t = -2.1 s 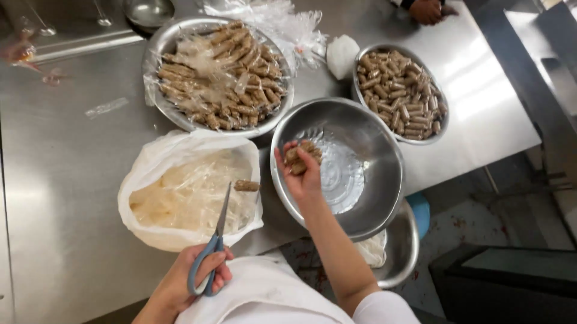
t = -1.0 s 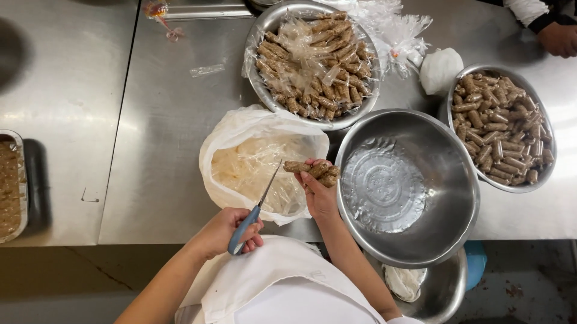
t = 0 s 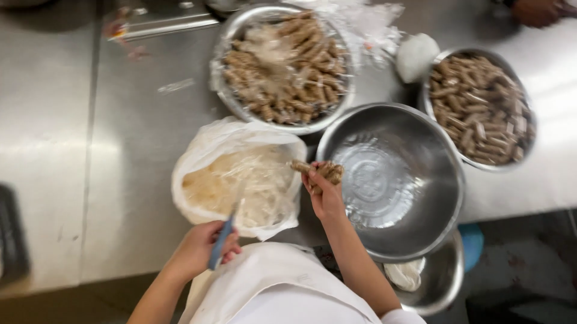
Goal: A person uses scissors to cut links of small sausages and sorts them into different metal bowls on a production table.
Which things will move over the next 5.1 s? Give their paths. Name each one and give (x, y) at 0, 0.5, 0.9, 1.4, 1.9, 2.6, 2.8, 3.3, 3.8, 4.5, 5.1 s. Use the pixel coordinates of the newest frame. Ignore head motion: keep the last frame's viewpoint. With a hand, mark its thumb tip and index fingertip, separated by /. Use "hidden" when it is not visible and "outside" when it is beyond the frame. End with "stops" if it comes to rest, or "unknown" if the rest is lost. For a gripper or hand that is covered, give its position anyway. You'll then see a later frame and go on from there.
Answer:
blue-handled scissors: (228, 223) (165, 213) (129, 208) (95, 222) stops
white plastic bag of casing scraps: (239, 180) (239, 180) (239, 180) (242, 186) (187, 183) (194, 197) (244, 201) (259, 198) (258, 196) (222, 200) (238, 222)
right hand: (314, 170)/(321, 167) (431, 139)/(433, 135) (289, 220)/(303, 202) (292, 198)/(291, 192) (257, 169)/(268, 154) (272, 181)/(280, 173) (308, 195)/(315, 188) (339, 212)/(342, 210) (306, 219)/(338, 203) (278, 275)/(269, 256) (266, 319)/(252, 320)

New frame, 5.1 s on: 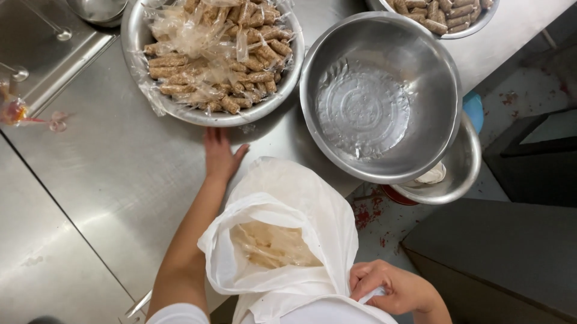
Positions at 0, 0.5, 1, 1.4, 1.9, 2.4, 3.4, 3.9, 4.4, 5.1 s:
white plastic bag of casing scraps: (279, 232) (286, 220) (297, 207) (302, 212) (305, 207) (304, 209) (295, 200) (299, 195) (308, 206) (298, 196)
orange and red plastic wrapper scrap: (14, 112) (14, 112) (14, 112) (14, 112) (14, 112) (14, 112) (14, 112) (14, 112) (6, 109) (299, 183)
left hand: (248, 147)/(222, 126) (208, 152)/(211, 145) (268, 205)/(279, 203) (192, 183)/(174, 175) (254, 156)/(260, 144) (171, 183)/(171, 173) (187, 184)/(177, 171) (268, 238)/(273, 202) (55, 114)/outside (261, 239)/(272, 215)
right hand: (357, 301)/(346, 309) (365, 258)/(354, 249) (373, 232)/(363, 208) (387, 235)/(378, 214) (381, 236)/(372, 220) (373, 231)/(365, 210) (359, 229)/(347, 209) (346, 215)/(337, 193) (345, 219)/(341, 199) (333, 202)/(333, 181)

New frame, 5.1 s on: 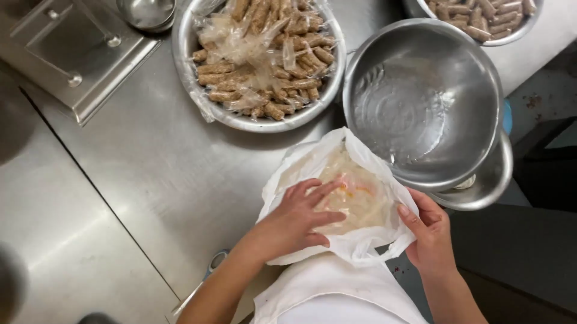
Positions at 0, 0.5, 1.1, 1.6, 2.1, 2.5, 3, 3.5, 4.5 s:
blue-handled scissors: (206, 279) (206, 279) (206, 279) (221, 264) (128, 262) stops
white plastic bag of casing scraps: (338, 198) (248, 193) (94, 165) (126, 165) stops
large empty steel bowl: (423, 104) (423, 104) (423, 104) (423, 104) (423, 104) (418, 106) (413, 109) (401, 124) (384, 161)
orange and red plastic wrapper scrap: (353, 187) (298, 187) (12, 169) (62, 181) hidden hidden hidden hidden hidden
left hand: (329, 243)/(341, 219) (124, 196)/(106, 177) (4, 206)/outside (239, 263)/(216, 260) (232, 251)/(224, 246) (342, 201)/(336, 185) (410, 162)/(381, 159) (404, 189)/(398, 189) (380, 232)/(366, 224)
right hand: (401, 208)/(397, 187) (382, 198)/(377, 174) (301, 217)/(291, 195) (326, 238)/(318, 228) (362, 226)/(356, 217) (472, 179)/(444, 179) (471, 158)/(456, 158) (451, 179)/(456, 179) (464, 221)/(471, 216)

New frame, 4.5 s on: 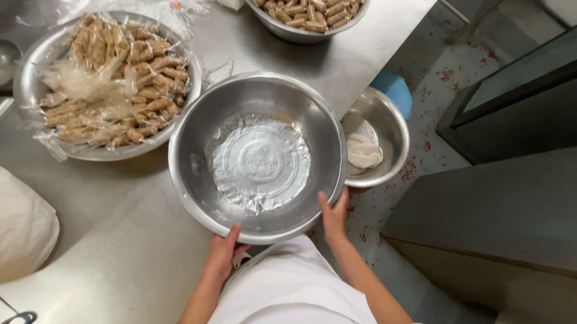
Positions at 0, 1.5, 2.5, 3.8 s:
white plastic bag of casing scraps: (23, 227) (23, 227) (23, 227) outside
large empty steel bowl: (258, 157) (265, 125) (287, 62) (159, 124)
steel bowl of cut sausages: (307, 13) outside outside hidden
left hand: (239, 225)/(237, 221) (241, 171)/(238, 176) (251, 93)/(253, 94) outside
right hand: (323, 194)/(337, 188) outside (340, 17)/(340, 21) (235, 159)/(214, 148)

